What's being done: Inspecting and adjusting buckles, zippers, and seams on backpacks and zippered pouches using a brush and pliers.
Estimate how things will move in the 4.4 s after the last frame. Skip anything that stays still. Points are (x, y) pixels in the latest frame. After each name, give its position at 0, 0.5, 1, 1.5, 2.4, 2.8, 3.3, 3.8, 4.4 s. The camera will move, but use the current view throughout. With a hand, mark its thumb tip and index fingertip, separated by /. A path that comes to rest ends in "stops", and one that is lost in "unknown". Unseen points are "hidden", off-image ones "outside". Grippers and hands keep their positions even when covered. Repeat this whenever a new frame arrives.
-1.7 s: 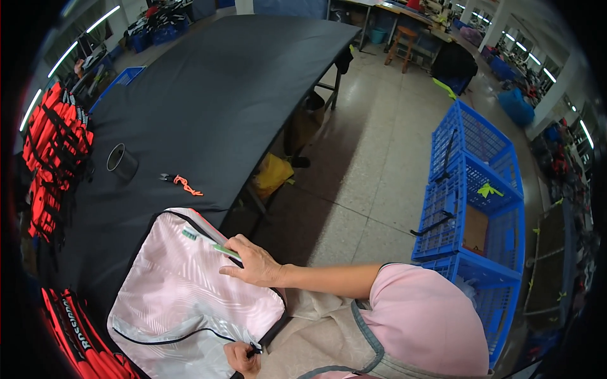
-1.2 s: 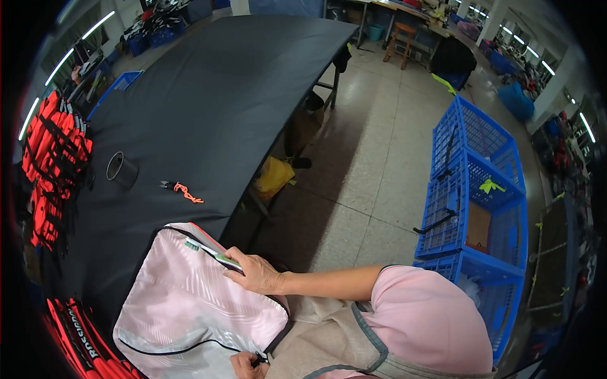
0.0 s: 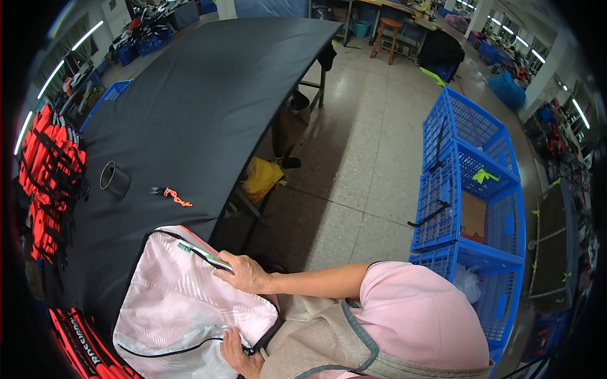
pink patterned inside-out zippered bag: (192, 305) (182, 315) hidden (146, 311) (163, 320) (151, 310) (156, 307) (174, 308) (179, 312)
green and white toothbrush: (212, 241) (218, 230) (239, 223) (237, 226) (195, 217) (180, 236) (163, 272) (141, 237) (138, 237)
left hand: (254, 342)/(234, 329) (241, 351)/(231, 334) unknown

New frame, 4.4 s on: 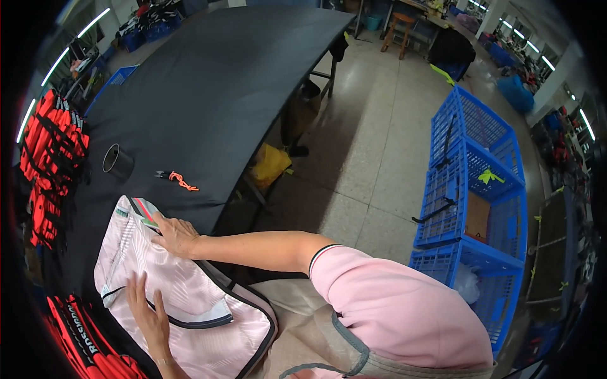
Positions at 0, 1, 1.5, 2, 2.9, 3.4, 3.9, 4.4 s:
green and white toothbrush: (140, 220) (143, 233) (116, 242) (124, 270) (129, 280) stops
left hand: (153, 293)/(143, 276) (142, 306)/(132, 301) (117, 283)/(101, 289) (120, 304)/(117, 308) (123, 301)/(125, 307) stops
right hand: (156, 238)/(160, 220) (159, 243)/(160, 226) (144, 248)/(137, 238) (144, 271)/(138, 263) (147, 276)/(143, 270) stops

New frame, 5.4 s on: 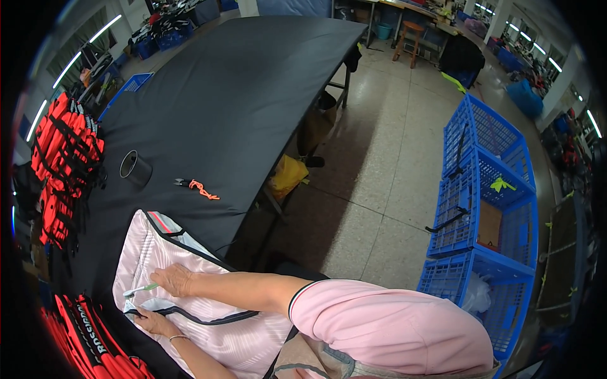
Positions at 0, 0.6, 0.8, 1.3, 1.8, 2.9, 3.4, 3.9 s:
green and white toothbrush: (146, 288) (146, 288) (147, 288) (148, 289) (147, 290) (149, 294) (158, 273) (145, 281)
left hand: (135, 306)/(136, 311) (136, 306)/(136, 311) (136, 306)/(137, 311) (136, 306)/(136, 310) (135, 305)/(136, 312) (142, 317)/(150, 324) (149, 320)/(145, 319) (153, 314)/(137, 319)
right hand: (164, 285)/(158, 279) (164, 285)/(159, 279) (164, 285)/(160, 279) (164, 285)/(161, 281) (165, 286)/(161, 281) (165, 287)/(162, 284) (172, 280)/(171, 271) (152, 276)/(147, 273)

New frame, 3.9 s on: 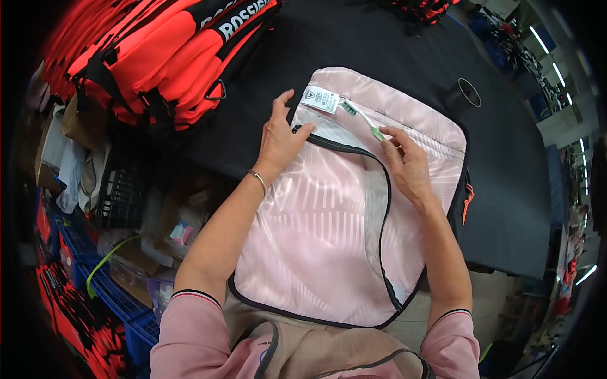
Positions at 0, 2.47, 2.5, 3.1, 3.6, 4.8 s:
pink patterned inside-out zippered bag: (343, 199) (343, 182) (343, 188) (335, 196) (324, 188) (325, 184)
green and white toothbrush: (371, 126) (454, 281) (455, 282) (445, 156) (385, 139) (348, 103)
left hand: (313, 126)/(294, 96) (288, 193)/(292, 212) (295, 212)/(299, 229) (327, 106)/(344, 107) (326, 85)/(309, 69) (317, 97)/(303, 95)
right hand: (385, 142)/(383, 131) (438, 281)/(435, 289) (440, 283)/(437, 290) (436, 179)/(430, 169) (394, 162)/(389, 150) (366, 134)/(355, 107)

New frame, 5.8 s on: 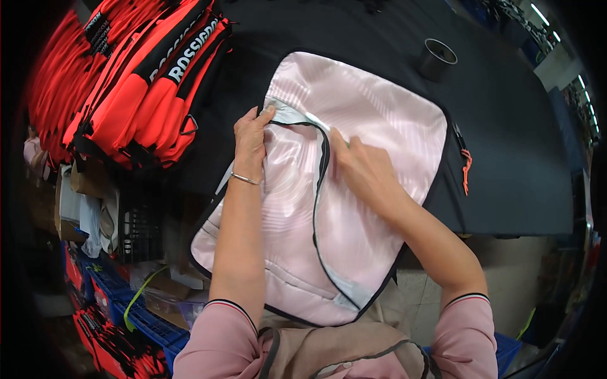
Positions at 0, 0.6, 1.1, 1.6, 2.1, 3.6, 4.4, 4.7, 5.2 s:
pink patterned inside-out zippered bag: (322, 188) (329, 196) (330, 193) (330, 194) (326, 197) (317, 214) (314, 205) (312, 193) (307, 194)
green and white toothbrush: (327, 131) (346, 184) (331, 157) (340, 207) (344, 256) (374, 268) (398, 268) (408, 261) (500, 161)
left hand: (272, 106)/(270, 102) (301, 161)/(325, 147) (296, 165)/(304, 164) (294, 164)/(301, 163) (295, 167)/(307, 163) (324, 266)/(336, 269) (318, 260)/(325, 264) (303, 263)/(313, 267) (307, 260)/(320, 261)
right hand: (346, 157)/(342, 131) (358, 213)/(352, 183) (346, 184)/(342, 156) (356, 243)/(352, 213) (356, 292)/(351, 261) (397, 286)/(384, 265) (424, 282)/(407, 266) (430, 273)/(418, 261) (501, 163)/(506, 153)

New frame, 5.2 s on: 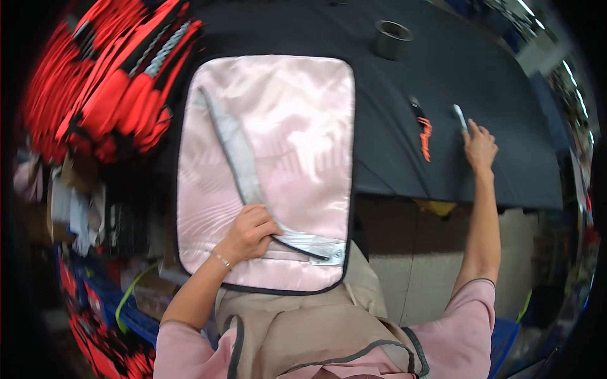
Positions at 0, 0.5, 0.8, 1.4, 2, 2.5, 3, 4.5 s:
pink patterned inside-out zippered bag: (266, 172) (258, 183) (258, 183) (276, 175) (248, 143) (257, 91) (269, 87) (274, 136)
black thread snips with orange cord: (423, 124) (410, 109) (422, 125) (297, 262) (191, 209) (229, 147) (243, 120) (222, 220)
left hand: (267, 234)/(277, 233) (337, 219)/(324, 183) (308, 271)/(311, 262) (235, 271)/(226, 251) (266, 244)/(268, 215) (234, 209)/(226, 189) (189, 176)/(191, 158) (193, 179)/(179, 160)
right hand: (467, 131)/(472, 121) (414, 109)/(415, 101) (422, 120)/(425, 114) (283, 279)/(279, 258) (225, 194)/(238, 185) (190, 149)/(188, 141) (181, 179)/(180, 163) (280, 187)/(289, 182)

